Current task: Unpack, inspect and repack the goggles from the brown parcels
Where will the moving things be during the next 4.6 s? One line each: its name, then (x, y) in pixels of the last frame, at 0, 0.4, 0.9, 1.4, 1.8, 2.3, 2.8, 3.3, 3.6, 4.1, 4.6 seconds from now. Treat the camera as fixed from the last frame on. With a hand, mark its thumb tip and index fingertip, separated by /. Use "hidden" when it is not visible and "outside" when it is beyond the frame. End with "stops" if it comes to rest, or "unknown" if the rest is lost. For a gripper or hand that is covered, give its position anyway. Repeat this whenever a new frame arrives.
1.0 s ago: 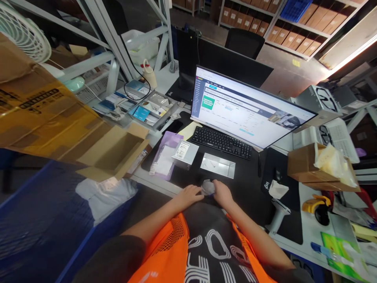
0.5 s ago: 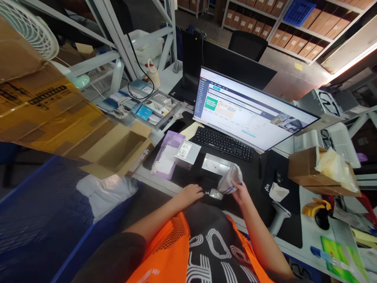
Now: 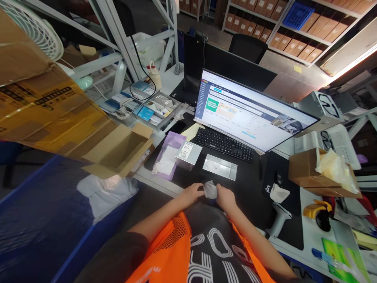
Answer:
black goggles case: (210, 198) (206, 196) (207, 195) (203, 189) (204, 190) (209, 197) (217, 197) (222, 191) (233, 203) (235, 195) (222, 173)
left hand: (196, 197)/(205, 195) (194, 199)/(203, 196) (193, 198)/(199, 184) (194, 185)/(193, 185) (201, 185)/(198, 186) (210, 199)/(216, 187) (203, 197)/(211, 183) (210, 205)/(226, 177) (217, 214)/(238, 191) (221, 204)/(238, 181) (209, 183)/(200, 159)
right hand: (218, 197)/(215, 191) (209, 197)/(205, 187) (216, 207)/(217, 187) (213, 200)/(211, 181) (211, 201)/(209, 180) (206, 192)/(201, 183) (229, 198)/(225, 193) (240, 203)/(233, 195) (254, 183)/(243, 183) (240, 195)/(247, 183) (238, 170)/(244, 166)

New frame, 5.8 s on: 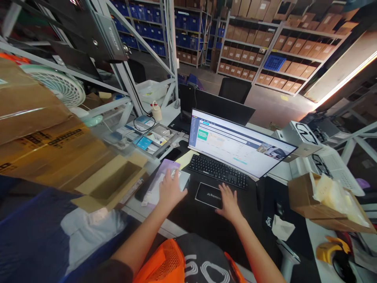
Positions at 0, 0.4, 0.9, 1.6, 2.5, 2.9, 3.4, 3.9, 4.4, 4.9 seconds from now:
black goggles case: (212, 196) (213, 195) (229, 215) (224, 232) (225, 228) (226, 226) hidden hidden hidden hidden
open inner box tray: (212, 197) (214, 196) (222, 213) (225, 233) (225, 229) (225, 228) hidden hidden hidden hidden
silver box sleeve with goggles picture: (180, 182) (173, 185) (183, 201) (186, 212) (208, 211) (207, 225) (239, 219) (225, 214) stops
grey barcode scanner: (288, 259) (288, 259) (288, 259) (288, 259) (288, 259) (288, 259) (288, 259) (288, 259) (289, 257) (257, 248)
left hand: (184, 188)/(177, 169) (158, 186)/(152, 180) (165, 201)/(171, 200) (171, 209)/(176, 196) (189, 221)/(187, 183) (193, 251)/(204, 199) (223, 238)/(227, 195) (215, 230)/(219, 200) (215, 232)/(213, 196) (215, 232)/(216, 202)
right hand: (220, 209)/(219, 188) (213, 206)/(211, 201) (230, 231)/(237, 227) (221, 245)/(216, 230) unknown

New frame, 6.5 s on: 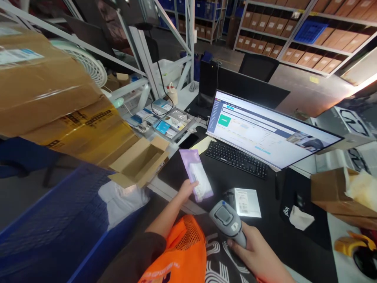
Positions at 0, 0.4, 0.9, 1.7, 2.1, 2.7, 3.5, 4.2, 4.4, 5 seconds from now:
grey barcode scanner: (229, 222) (232, 218) (296, 217) (302, 234) (305, 240) stops
purple plastic packet: (196, 175) (202, 168) (206, 185) (202, 185) stops
left hand: (199, 180)/(199, 183) (205, 180)/(204, 180) (205, 195)/(203, 195) (191, 184)/(185, 181) (185, 186)/(184, 183) (185, 189)/(183, 184) (185, 190)/(184, 185) (191, 159)/(190, 156) (196, 151)/(193, 145) (198, 155)/(196, 146)
right hand: (230, 241)/(224, 229) (232, 235)/(227, 228) (285, 221)/(286, 225) (298, 231)/(315, 240) (292, 196)/(301, 194) (295, 196)/(300, 194) (294, 195)/(299, 193) (290, 195)/(305, 193) (287, 199)/(300, 195) (281, 210)/(288, 206)

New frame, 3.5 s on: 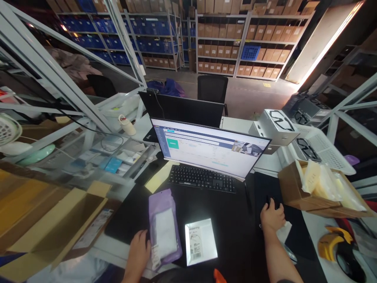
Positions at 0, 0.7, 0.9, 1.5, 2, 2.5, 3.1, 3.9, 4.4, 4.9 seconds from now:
purple plastic packet: (164, 228) (164, 228) (164, 228) (164, 228) (164, 228) (164, 228) (164, 228) (164, 228) (165, 223) (165, 220)
small white sticker: hidden hidden hidden hidden hidden hidden hidden (161, 184) (213, 245) (211, 235)
left hand: (147, 239)/(147, 231) (151, 194)/(151, 191) (158, 183)/(154, 177) (162, 187)/(157, 177) (165, 186)/(159, 173) (163, 180)/(164, 181) (165, 185)/(164, 180) (161, 181)/(161, 178) (167, 192)/(166, 186) (173, 225)/(175, 219)
right hand: (268, 204)/(272, 199) (263, 205)/(276, 199) (261, 211)/(271, 203) (252, 232)/(259, 223) (240, 226)/(245, 218) (181, 191)/(181, 189) (163, 185)/(163, 184) (161, 184)/(161, 183) (217, 241)/(219, 246) (211, 242)/(208, 247)

